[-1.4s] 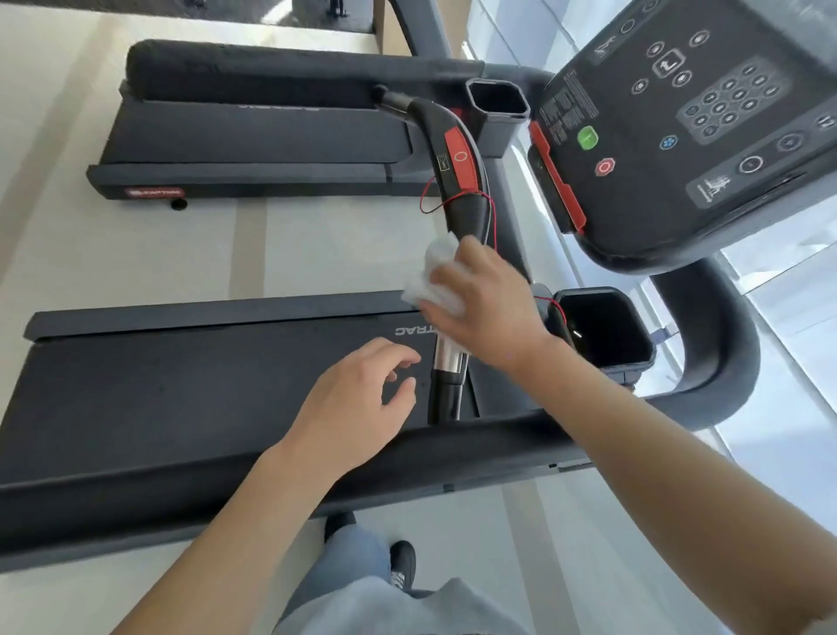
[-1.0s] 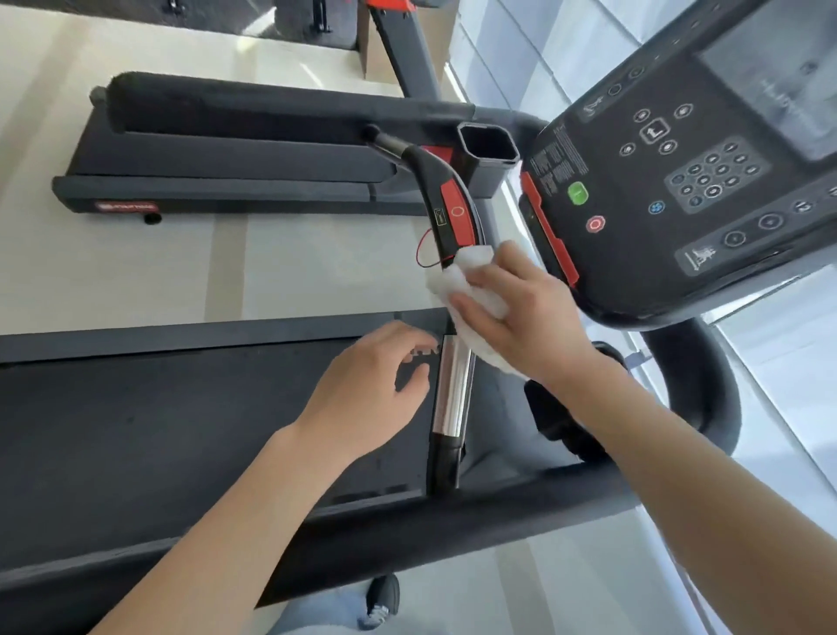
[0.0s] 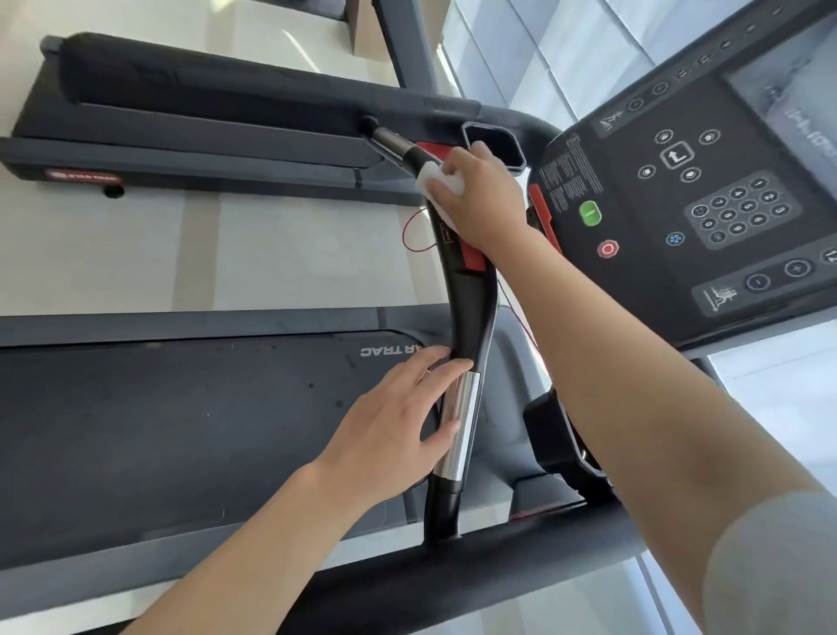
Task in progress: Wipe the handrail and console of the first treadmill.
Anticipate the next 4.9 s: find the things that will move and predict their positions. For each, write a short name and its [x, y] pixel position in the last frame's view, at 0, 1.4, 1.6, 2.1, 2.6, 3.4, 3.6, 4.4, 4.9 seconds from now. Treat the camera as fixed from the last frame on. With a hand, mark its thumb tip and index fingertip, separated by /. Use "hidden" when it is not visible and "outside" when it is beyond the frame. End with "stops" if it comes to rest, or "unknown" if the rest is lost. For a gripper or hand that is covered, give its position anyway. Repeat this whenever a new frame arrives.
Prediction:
white cleaning wipe: [438, 187] [472, 290] [474, 279] [488, 313] [480, 317] [520, 545] [574, 511] [615, 522] [668, 457]
left hand: [459, 414]/[471, 355] [464, 415]/[474, 361] [463, 417]/[472, 375] [463, 424]/[469, 382] [460, 477]/[459, 461] [443, 548]/[442, 556] [454, 559]/[452, 558] [509, 568]/[516, 545] [569, 507]/[561, 507]
right hand: [431, 179]/[447, 178] [456, 285]/[474, 282] [463, 279]/[480, 276] [479, 316]/[494, 316] [472, 317]/[490, 313] [510, 561]/[526, 544] [565, 510]/[581, 519] [603, 527]/[612, 525] [668, 447]/[668, 435]

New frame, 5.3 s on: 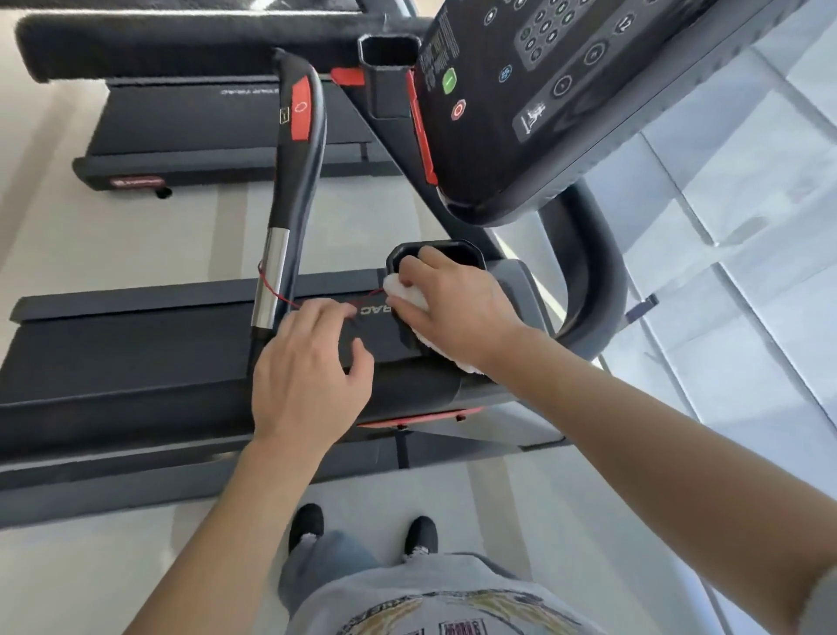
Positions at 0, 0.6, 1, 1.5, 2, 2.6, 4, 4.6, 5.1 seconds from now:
white cleaning wipe: [409, 299] [375, 248] [406, 293] [468, 275] [400, 266] [457, 272] [440, 303] [396, 278] [531, 329]
left hand: [353, 344]/[348, 317] [356, 346]/[350, 306] [353, 344]/[350, 307] [357, 342]/[355, 326] [370, 344]/[361, 373] [364, 348]/[343, 385] [362, 348]/[343, 388] [363, 350]/[344, 389] [368, 346]/[370, 366]
right hand: [391, 295]/[409, 284] [362, 232]/[379, 226] [397, 287]/[419, 287] [457, 263]/[476, 265] [397, 248]/[408, 249] [453, 250]/[473, 267] [429, 287]/[463, 309] [400, 269]/[426, 301] [519, 314]/[537, 332]

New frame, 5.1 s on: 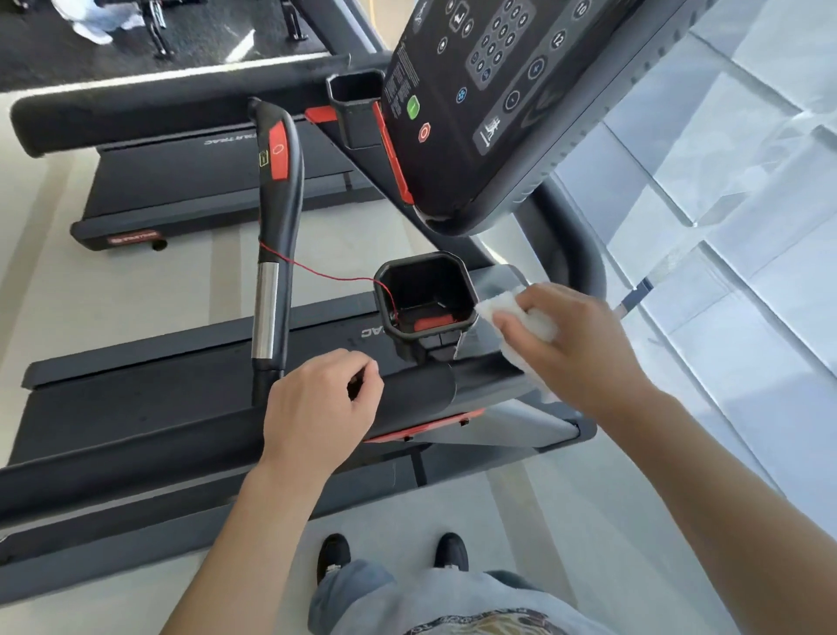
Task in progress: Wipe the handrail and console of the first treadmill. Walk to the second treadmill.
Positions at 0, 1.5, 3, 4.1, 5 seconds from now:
white cleaning wipe: [515, 325] [492, 347] outside outside hidden
left hand: [365, 361]/[369, 380] [414, 373]/[417, 365] outside outside unknown
right hand: [502, 312]/[521, 326] [485, 335]/[505, 349] outside outside unknown

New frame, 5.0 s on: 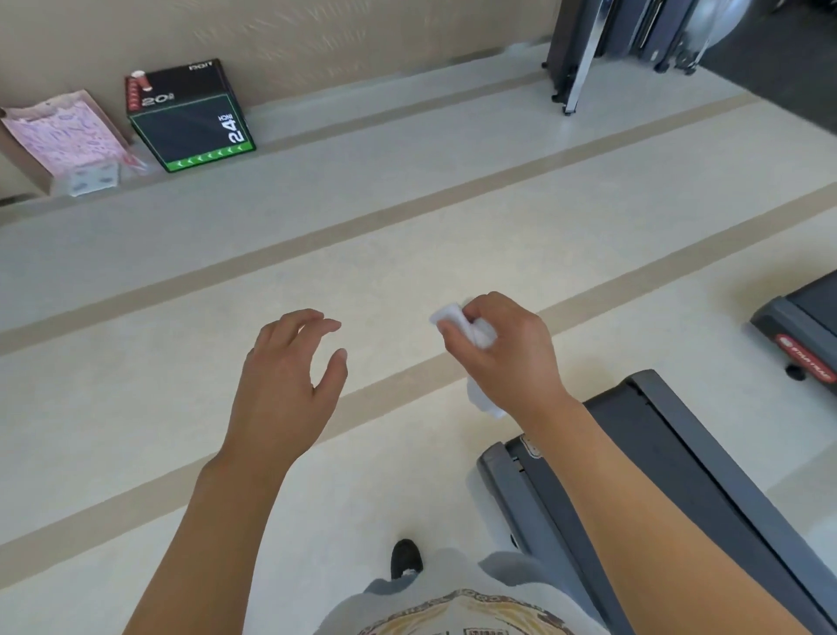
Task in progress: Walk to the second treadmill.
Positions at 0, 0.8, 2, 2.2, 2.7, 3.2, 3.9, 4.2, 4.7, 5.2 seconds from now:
white cleaning wipe: [471, 338] [513, 179] [666, 77] [693, 82] outside outside outside outside outside outside
left hand: [336, 354]/[337, 330] [412, 173]/[413, 161] [610, 53]/[616, 49] [639, 59]/[647, 57] [781, 75]/[789, 75] outside outside outside outside outside
right hand: [451, 322]/[466, 336] [501, 170]/[508, 180] [664, 64]/[664, 77] [689, 71]/[691, 82] outside outside outside outside outside outside

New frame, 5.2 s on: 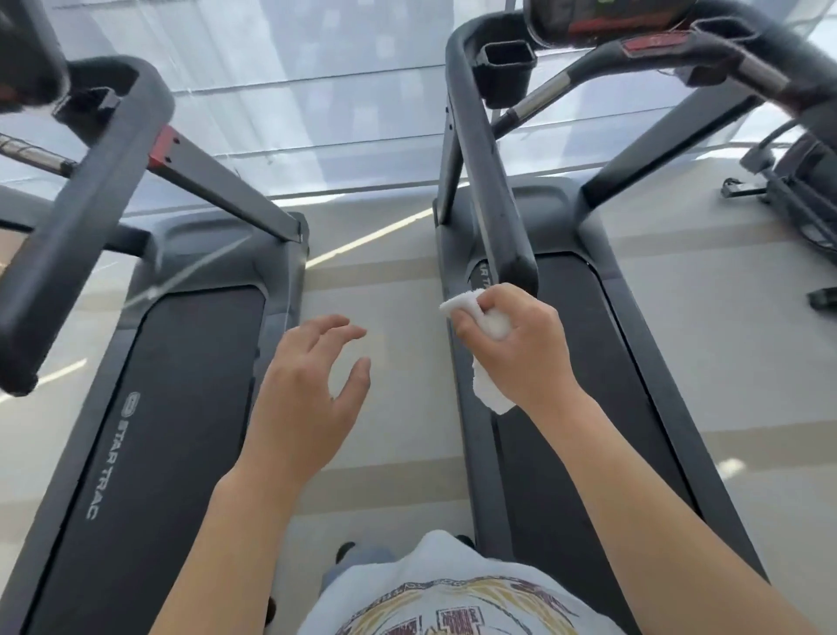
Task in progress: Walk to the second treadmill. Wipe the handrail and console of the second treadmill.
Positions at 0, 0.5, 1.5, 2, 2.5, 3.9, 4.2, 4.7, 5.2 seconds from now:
white cleaning wipe: [484, 327] [533, 247] [508, 190] [499, 162] [513, 172] [533, 276] [538, 233] [533, 263] [534, 215]
left hand: [362, 362]/[362, 336] [427, 249]/[433, 234] [465, 158]/[479, 151] [492, 138]/[507, 139] [477, 126]/[490, 134] [523, 217]/[511, 229] [530, 210]/[512, 220] [528, 204]/[515, 219] [528, 200]/[504, 206]
right hand: [460, 309]/[477, 323] [520, 228]/[532, 243] [512, 181]/[516, 204] [507, 151]/[509, 170] [525, 169]/[510, 182] [561, 267]/[532, 286] [552, 235]/[530, 243] [555, 243]/[536, 269] [538, 215]/[526, 227]

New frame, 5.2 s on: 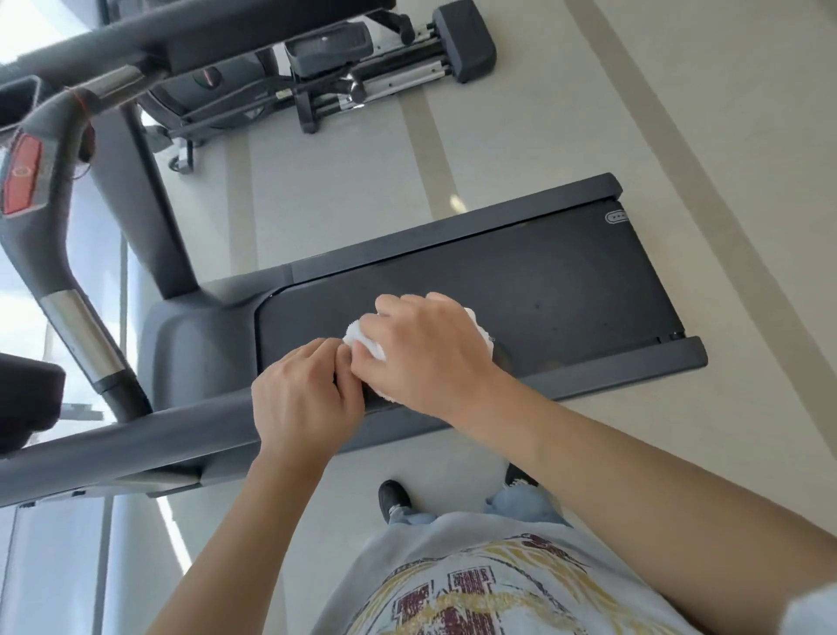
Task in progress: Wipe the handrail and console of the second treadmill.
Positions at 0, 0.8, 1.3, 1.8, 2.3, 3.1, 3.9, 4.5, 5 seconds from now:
white cleaning wipe: [368, 340] [340, 375] [405, 359] [245, 379] [279, 390] [44, 450] [87, 435] [169, 408] outside
left hand: [330, 349]/[332, 385] [279, 419]/[291, 379] [248, 433]/[247, 391] [249, 433]/[244, 391] [183, 448]/[168, 421] [40, 477]/[43, 445] [65, 453]/[64, 439] [59, 458]/[58, 442] outside
right hand: [367, 334]/[390, 351] [337, 371]/[354, 388] [406, 335]/[427, 356] [248, 366]/[268, 382] [279, 379]/[309, 375] [32, 433]/[55, 436] [73, 425]/[88, 425] [174, 389]/[189, 408] outside

